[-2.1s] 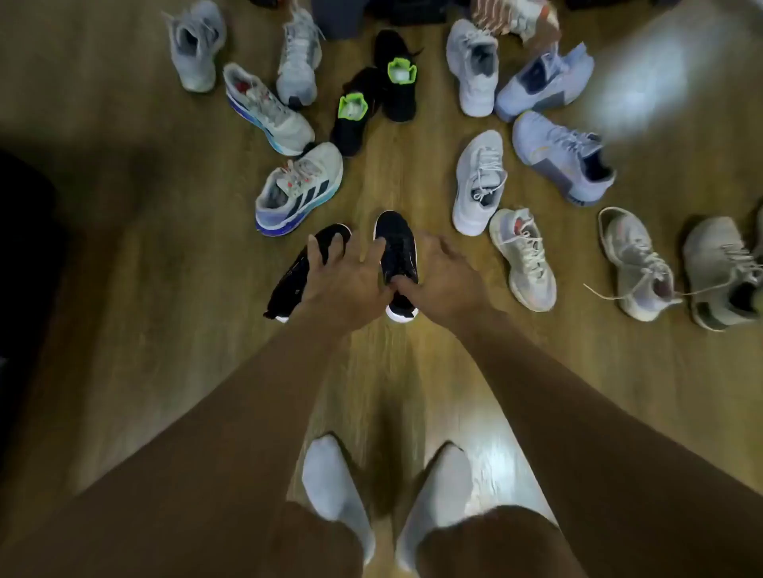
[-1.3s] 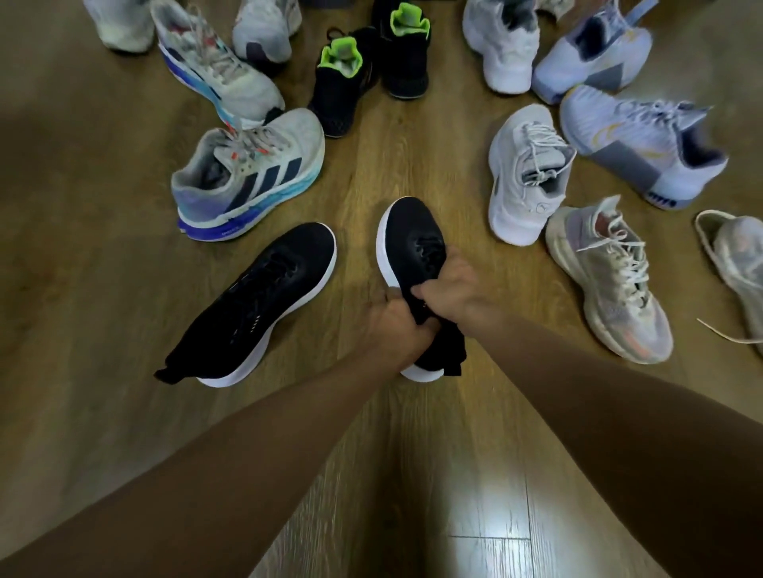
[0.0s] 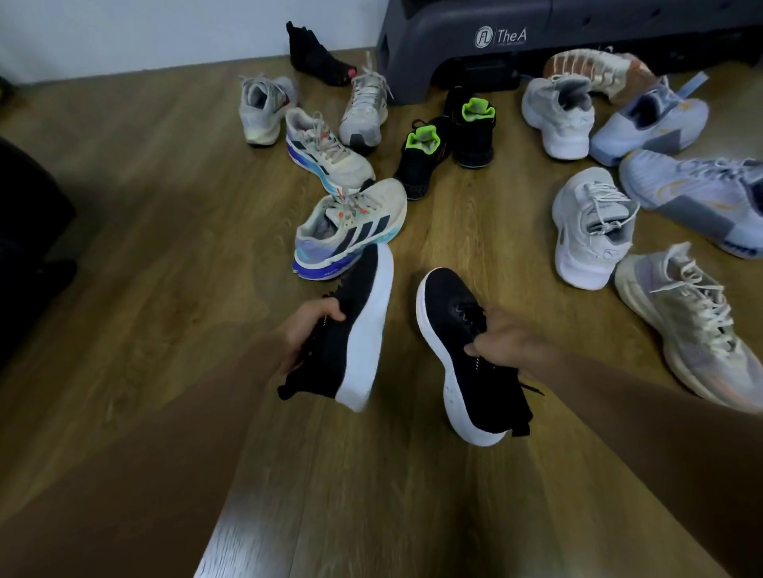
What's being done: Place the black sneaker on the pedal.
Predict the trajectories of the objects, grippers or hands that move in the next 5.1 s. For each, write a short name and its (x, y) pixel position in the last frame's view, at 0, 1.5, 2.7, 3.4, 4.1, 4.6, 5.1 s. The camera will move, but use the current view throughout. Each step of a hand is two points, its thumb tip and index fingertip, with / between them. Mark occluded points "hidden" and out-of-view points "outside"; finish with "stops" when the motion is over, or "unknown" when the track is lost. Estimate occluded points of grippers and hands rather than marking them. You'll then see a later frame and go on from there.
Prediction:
black sneaker with white sole: (346, 328) (464, 465) hidden hidden hidden hidden hidden
black sneaker with white sole: (469, 355) (552, 429) hidden hidden hidden hidden hidden
left hand: (348, 316)/(352, 329) (516, 464)/(485, 409) unknown
right hand: (466, 347)/(474, 311) (545, 444)/(524, 424) unknown

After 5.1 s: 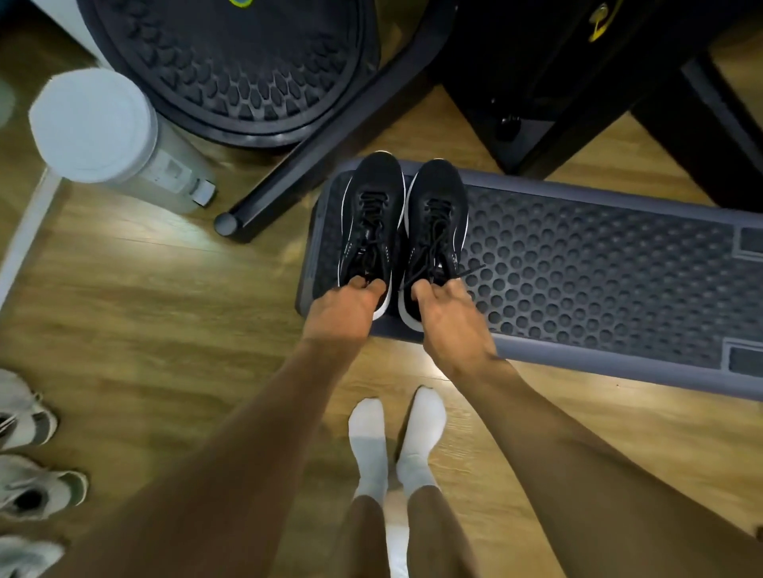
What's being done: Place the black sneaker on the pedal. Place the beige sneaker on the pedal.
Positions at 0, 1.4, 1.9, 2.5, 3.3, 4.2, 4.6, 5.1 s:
black sneaker with white sole: (435, 238) (430, 223) stops
beige sneaker with green heel: (36, 490) (36, 490) (36, 490) (36, 490) (32, 482) outside (1, 472) (11, 478)
beige sneaker with green heel: (21, 411) (21, 411) (21, 411) (21, 411) (21, 411) (21, 411) (12, 407) outside

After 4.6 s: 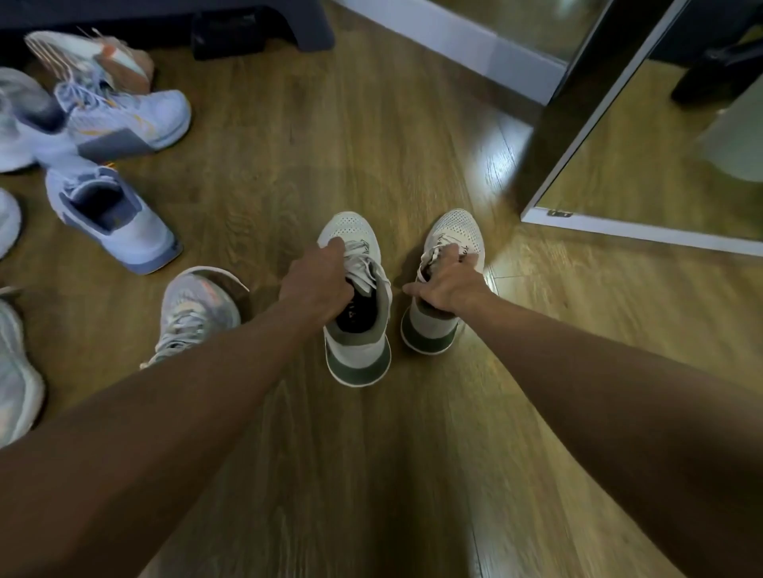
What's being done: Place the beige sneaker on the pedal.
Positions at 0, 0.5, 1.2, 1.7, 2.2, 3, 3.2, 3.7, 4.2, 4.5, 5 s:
beige sneaker with green heel: (355, 298) (338, 307) (324, 279) (310, 273) (334, 334) hidden hidden hidden hidden hidden hidden
beige sneaker with green heel: (444, 280) (452, 269) (431, 282) (398, 288) (404, 295) hidden hidden hidden hidden hidden hidden
left hand: (341, 275)/(342, 256) (329, 290)/(330, 264) (292, 255)/(300, 233) (281, 266)/(284, 232) (320, 348)/(307, 319) unknown
right hand: (402, 289)/(449, 247) (452, 277)/(467, 250) (434, 289)/(439, 254) (404, 306)/(420, 263) (419, 331)/(426, 316) unknown

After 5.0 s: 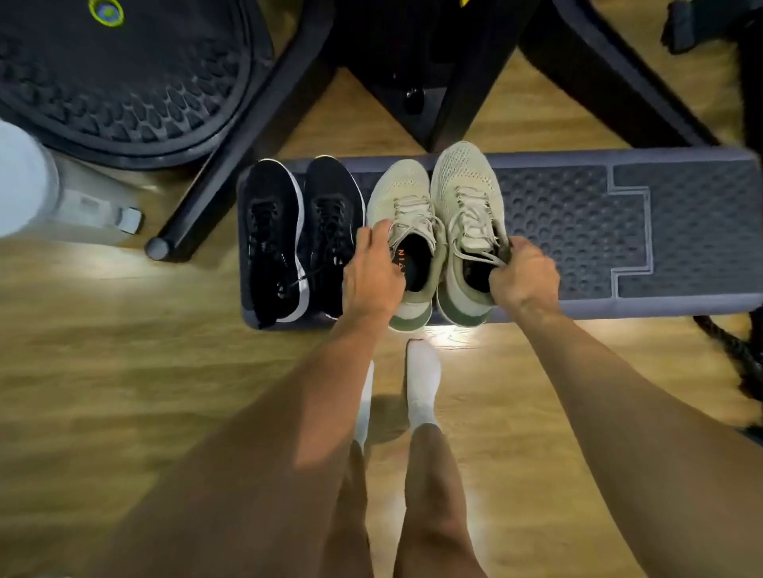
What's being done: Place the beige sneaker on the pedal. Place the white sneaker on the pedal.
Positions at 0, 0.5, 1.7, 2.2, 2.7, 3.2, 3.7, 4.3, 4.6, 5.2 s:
beige sneaker with green heel: (405, 243) (410, 233) (406, 296) (406, 296) hidden hidden hidden hidden hidden hidden
beige sneaker with green heel: (469, 232) (477, 226) (464, 300) (464, 300) hidden hidden hidden hidden hidden hidden
left hand: (383, 264)/(389, 218) (394, 275)/(392, 227) outside unknown
right hand: (505, 270)/(505, 253) (523, 262)/(516, 247) unknown

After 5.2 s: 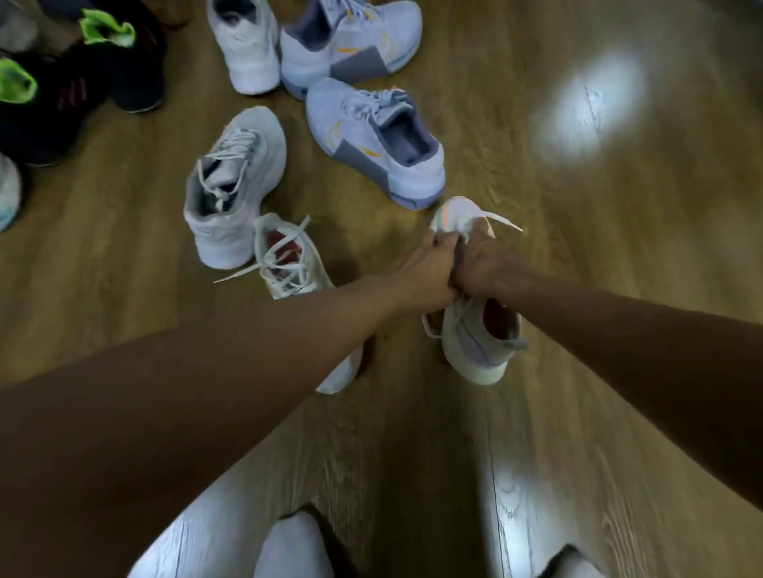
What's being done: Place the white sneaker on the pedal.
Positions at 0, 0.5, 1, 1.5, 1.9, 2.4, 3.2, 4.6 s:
white sneaker with orange insole: (475, 292) (406, 300) (451, 271) (498, 273) (522, 241) (549, 274) (495, 298) hidden
white sneaker with orange insole: (304, 292) (320, 310) (326, 288) (391, 186) (402, 218) (429, 265) (429, 291) hidden
left hand: (453, 291)/(453, 238) (299, 341)/(320, 262) (306, 302)/(311, 244) (390, 207)/(389, 212) (411, 230)/(371, 192) (451, 274)/(398, 238) (416, 325)/(409, 320) unknown
right hand: (450, 258)/(481, 216) (365, 298)/(386, 223) (416, 260)/(452, 189) (476, 258)/(504, 198) (505, 230)/(533, 192) (528, 255)/(567, 216) (499, 312)/(510, 292) unknown

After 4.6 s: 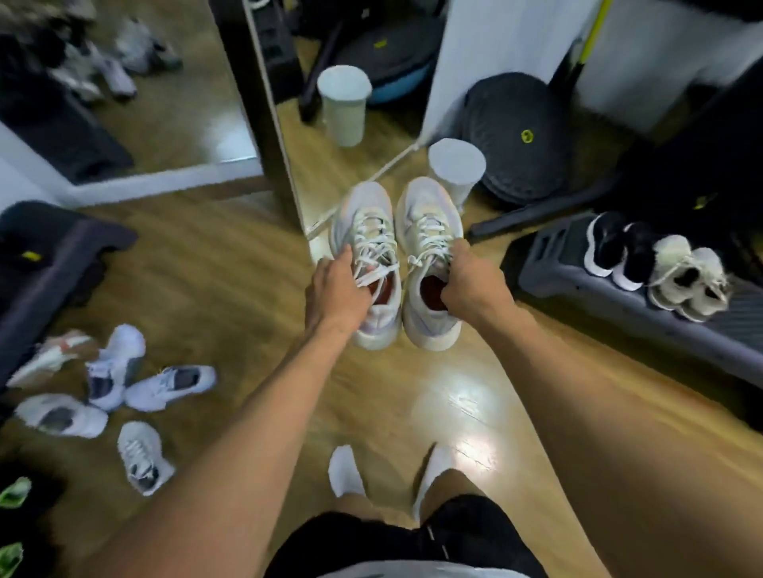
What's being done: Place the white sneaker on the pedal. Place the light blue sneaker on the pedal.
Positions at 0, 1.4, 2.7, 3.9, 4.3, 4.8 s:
white sneaker with orange insole: (429, 262) outside (756, 318) (744, 329) (744, 329) hidden
white sneaker with orange insole: (368, 263) outside (724, 300) (718, 313) (718, 313) hidden
left hand: (362, 282)/(351, 243) outside (749, 302)/(747, 280) outside outside outside
right hand: (452, 284)/(457, 246) outside outside outside outside outside

